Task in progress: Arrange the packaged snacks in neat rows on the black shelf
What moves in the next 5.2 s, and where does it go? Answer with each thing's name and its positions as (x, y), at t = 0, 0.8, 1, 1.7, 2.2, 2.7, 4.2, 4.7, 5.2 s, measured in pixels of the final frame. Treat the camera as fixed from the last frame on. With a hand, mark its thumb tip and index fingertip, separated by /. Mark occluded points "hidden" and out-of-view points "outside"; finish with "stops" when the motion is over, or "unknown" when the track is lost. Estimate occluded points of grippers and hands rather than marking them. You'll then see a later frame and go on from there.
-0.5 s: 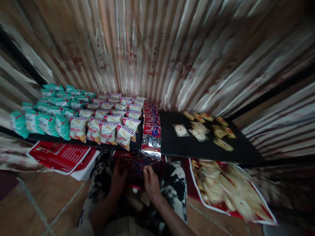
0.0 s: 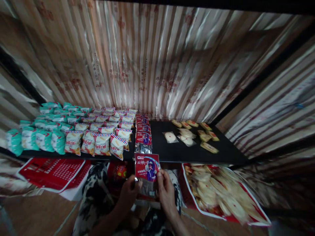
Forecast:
red and silver snack pouch: (147, 174) (156, 158) (156, 145) (145, 119) (143, 117) stops
left hand: (142, 181)/(140, 185) (150, 163)/(146, 149) (150, 155)/(151, 146) (150, 130)/(148, 123) (148, 125)/(146, 123) (149, 124)/(147, 122) (133, 176)/(132, 176) stops
right hand: (159, 173)/(156, 174) (162, 160)/(166, 153) (161, 147)/(164, 142) (150, 119)/(150, 117) (148, 118)/(147, 116) (149, 117)/(148, 115) (138, 185)/(135, 184) (139, 179)/(135, 178) (138, 180)/(134, 179)

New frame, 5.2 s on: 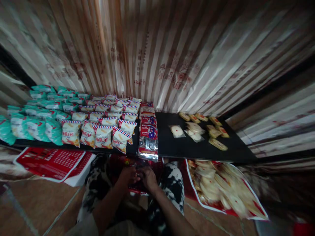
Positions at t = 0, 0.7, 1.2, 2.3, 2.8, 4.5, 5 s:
red and silver snack pouch: (139, 172) (157, 164) (164, 142) (149, 113) stops
left hand: (136, 170)/(136, 172) (140, 162)/(139, 158) (156, 152)/(151, 142) (148, 121)/(148, 117) (149, 123)/(148, 118) unknown
right hand: (141, 174)/(137, 172) (161, 167)/(156, 167) (170, 142)/(168, 138) (156, 115)/(155, 111) (155, 116)/(153, 112) (130, 183)/(128, 180) (128, 185)/(127, 183)

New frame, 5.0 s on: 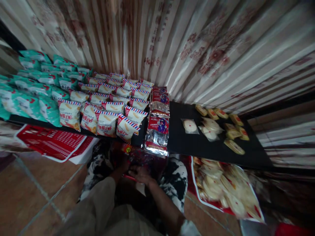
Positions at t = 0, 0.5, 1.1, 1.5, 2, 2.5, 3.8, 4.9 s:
red and silver snack pouch: hidden (138, 166) (147, 176) (177, 164) (173, 121) (164, 114) (162, 111) (162, 111)
right hand: (129, 173)/(128, 170) (132, 181)/(133, 168) (150, 178)/(146, 174) (184, 164)/(176, 153) (177, 120)/(175, 116) (170, 115)/(169, 112) (180, 140)/(178, 133) unknown

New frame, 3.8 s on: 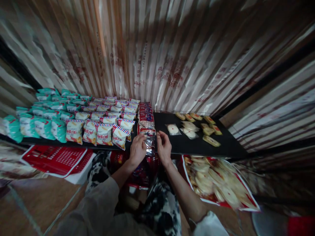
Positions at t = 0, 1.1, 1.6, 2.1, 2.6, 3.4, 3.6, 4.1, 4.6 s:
red and silver snack pouch: hidden hidden (135, 176) (133, 172) (136, 166) (152, 136) (150, 134) (147, 136) (147, 137)

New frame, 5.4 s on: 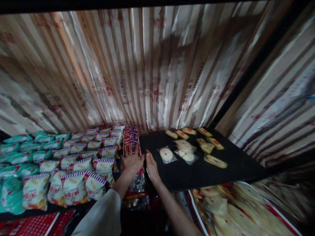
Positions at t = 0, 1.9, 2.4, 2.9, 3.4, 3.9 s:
left hand: (143, 155)/(137, 145) (136, 156)/(133, 146) (136, 156)/(132, 146) (137, 157)/(132, 146) (137, 153)/(132, 144) (131, 150)/(129, 146)
right hand: (147, 153)/(145, 150) (140, 136)/(134, 136) (146, 156)/(139, 152) (145, 160)/(139, 156) (148, 165)/(143, 161) (136, 171)/(132, 167)

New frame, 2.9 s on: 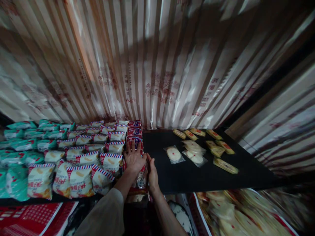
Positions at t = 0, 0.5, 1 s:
left hand: (144, 154)/(139, 142) (144, 151)/(139, 141) (139, 147)/(136, 142)
right hand: (153, 159)/(146, 153) (157, 165)/(151, 159) (145, 170)/(140, 166)

